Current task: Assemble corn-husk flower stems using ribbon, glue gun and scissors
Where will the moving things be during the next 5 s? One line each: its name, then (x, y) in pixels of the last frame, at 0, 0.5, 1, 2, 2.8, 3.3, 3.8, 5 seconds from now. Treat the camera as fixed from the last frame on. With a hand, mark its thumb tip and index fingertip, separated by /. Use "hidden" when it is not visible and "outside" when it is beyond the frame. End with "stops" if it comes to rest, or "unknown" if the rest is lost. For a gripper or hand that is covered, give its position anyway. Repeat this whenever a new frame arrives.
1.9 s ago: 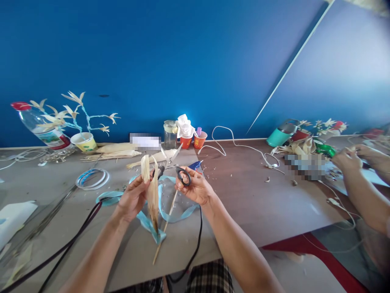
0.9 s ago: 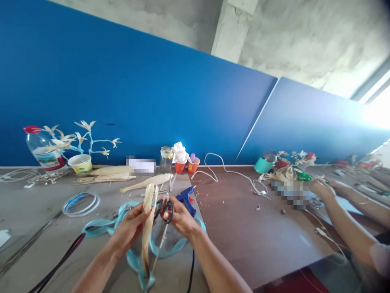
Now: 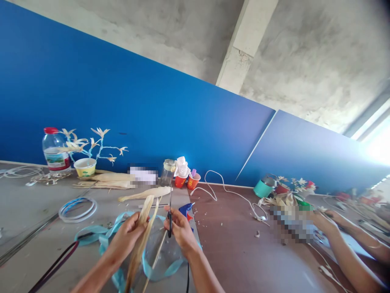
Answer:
black-handled scissors: (170, 216) (169, 217) (161, 226) (153, 233) (152, 233) (152, 232) (152, 232) (170, 216)
large dried corn husk: (139, 243) (130, 251) (128, 256) (125, 261) (127, 259) (128, 259) (128, 259) (134, 263)
left hand: (151, 221)/(149, 222) (152, 224)/(152, 222) (147, 219)/(146, 221) (147, 218)/(146, 221) (147, 217)/(144, 222) (147, 219)/(145, 222) (147, 218)/(144, 223) (158, 226)/(155, 234)
right hand: (164, 220)/(164, 210) (164, 221)/(161, 214) (153, 234)/(151, 227) (148, 246)/(146, 239) (142, 240)/(143, 238) (141, 240)/(144, 243) (141, 240)/(147, 243) (159, 222)/(166, 212)

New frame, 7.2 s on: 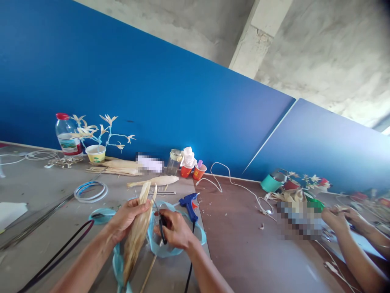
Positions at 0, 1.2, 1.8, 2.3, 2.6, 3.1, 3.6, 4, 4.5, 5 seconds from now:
black-handled scissors: (160, 218) hidden (158, 218) (168, 213) (179, 201) (182, 200) (174, 206) (172, 211) stops
large dried corn husk: (137, 234) (139, 234) (140, 232) (141, 232) (148, 231) (156, 262) stops
left hand: (151, 204)/(150, 206) (152, 205)/(149, 207) (152, 204)/(149, 207) (150, 202)/(149, 204) (150, 200)/(151, 201) (151, 209)/(156, 204) (144, 205)/(149, 206) (145, 196)/(146, 192) (147, 202)/(150, 194) (144, 202)/(150, 196)

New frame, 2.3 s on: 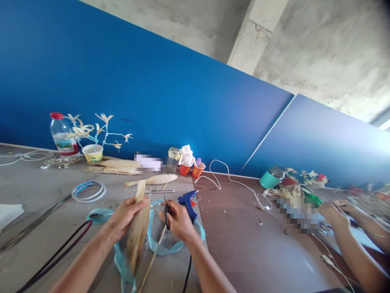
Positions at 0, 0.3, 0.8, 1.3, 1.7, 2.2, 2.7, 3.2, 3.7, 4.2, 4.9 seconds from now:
black-handled scissors: (166, 211) (178, 199) (180, 198) (172, 204) (170, 209) (171, 211) (171, 211) (171, 211) (171, 211) hidden hidden
large dried corn husk: (138, 230) (146, 230) (154, 260) stops
small corn husk strip: hidden hidden hidden hidden hidden (160, 198) (164, 202) (161, 210) (169, 206) (162, 212) (160, 211)
left hand: (148, 201)/(147, 202) (148, 199)/(149, 199) (150, 207)/(155, 203) (142, 203)/(148, 204) (143, 195)/(144, 190) (145, 201)/(148, 193) (142, 201)/(149, 195) (156, 205)/(158, 207) (156, 205)/(153, 211) (164, 213)/(161, 219) (158, 207)/(158, 206)
right hand: (162, 213)/(160, 207) (171, 204)/(176, 194) (176, 205)/(179, 195) (173, 210)/(177, 196) (172, 214)/(171, 202) (169, 203)/(164, 204) (171, 202)/(171, 209) (167, 209)/(167, 214) (177, 197)/(175, 207) (165, 207)/(166, 211) (160, 213)/(162, 219)

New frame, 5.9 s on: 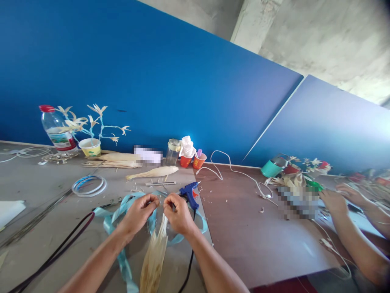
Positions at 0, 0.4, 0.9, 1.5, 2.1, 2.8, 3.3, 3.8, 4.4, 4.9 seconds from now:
small corn husk strip: (162, 202) (162, 202) (161, 202) (160, 204) (161, 201) (161, 201) (159, 202) (158, 203) (162, 196) (177, 193)
left hand: (159, 202)/(157, 206) (160, 202)/(158, 206) (160, 202)/(158, 206) (160, 202)/(158, 207) (158, 197)/(155, 205) (160, 199)/(156, 204) (160, 198)/(156, 204) (160, 199)/(156, 205) (149, 192)/(146, 199) (150, 192)/(146, 199)
right hand: (166, 207)/(165, 210) (166, 205)/(165, 209) (165, 206)/(165, 210) (163, 205)/(164, 209) (165, 202)/(164, 207) (165, 205)/(165, 208) (161, 205)/(161, 207) (160, 205)/(161, 206) (168, 200)/(168, 203) (178, 191)/(178, 194)

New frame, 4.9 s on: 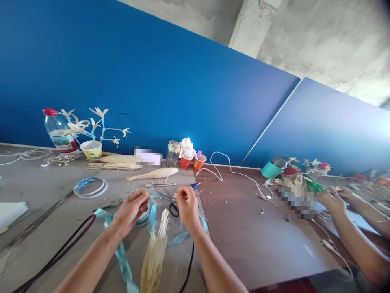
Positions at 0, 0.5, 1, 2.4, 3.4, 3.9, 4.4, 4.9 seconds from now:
small corn husk strip: (177, 194) (160, 201) (160, 202) (166, 193) (179, 187) (182, 185) (180, 188) (179, 188)
light blue ribbon with spool: (143, 215) (143, 215) (143, 215) (143, 215) (133, 204) (149, 214) (144, 211) (143, 210)
left hand: (150, 193)/(146, 200) (157, 198)/(156, 202) (160, 200)/(158, 203) (146, 193)/(147, 194) (156, 209)/(158, 211) (150, 197)/(151, 198) (140, 194)/(139, 192) (129, 187)/(132, 186)
right hand: (178, 192)/(178, 195) (163, 206)/(161, 211) (163, 207)/(162, 211) (169, 201)/(169, 205) (178, 193)/(178, 196) stops

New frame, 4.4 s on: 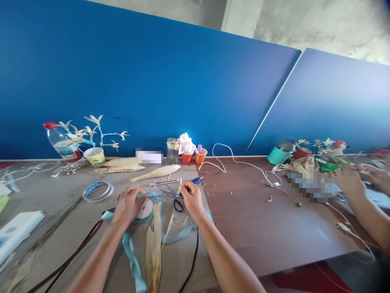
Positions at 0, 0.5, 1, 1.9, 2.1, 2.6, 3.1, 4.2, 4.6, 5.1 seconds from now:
small corn husk strip: (180, 185) (179, 185) (174, 187) (169, 190) (170, 189) (171, 189) (170, 190) (171, 190) (169, 190) (167, 196)
light blue ribbon with spool: (144, 210) (141, 209) (144, 201) (144, 201) (139, 199) (139, 201) (137, 202) (132, 205) (126, 209) (125, 211)
left hand: (143, 194)/(142, 193) (132, 188)/(134, 188) (144, 195)/(152, 186) (161, 215)/(166, 219) (161, 213)/(162, 215) (162, 216)/(162, 215) (160, 213)/(162, 216) (150, 201)/(157, 201) (147, 201)/(155, 200) (148, 199)/(154, 199)
right hand: (181, 187)/(181, 190) (180, 188)/(179, 191) (176, 192)/(175, 195) (171, 196)/(171, 199) (172, 195)/(172, 199) (173, 194)/(172, 198) (172, 195)/(172, 199) (173, 195)/(173, 199) (172, 196)/(172, 200) (170, 201)/(169, 205)

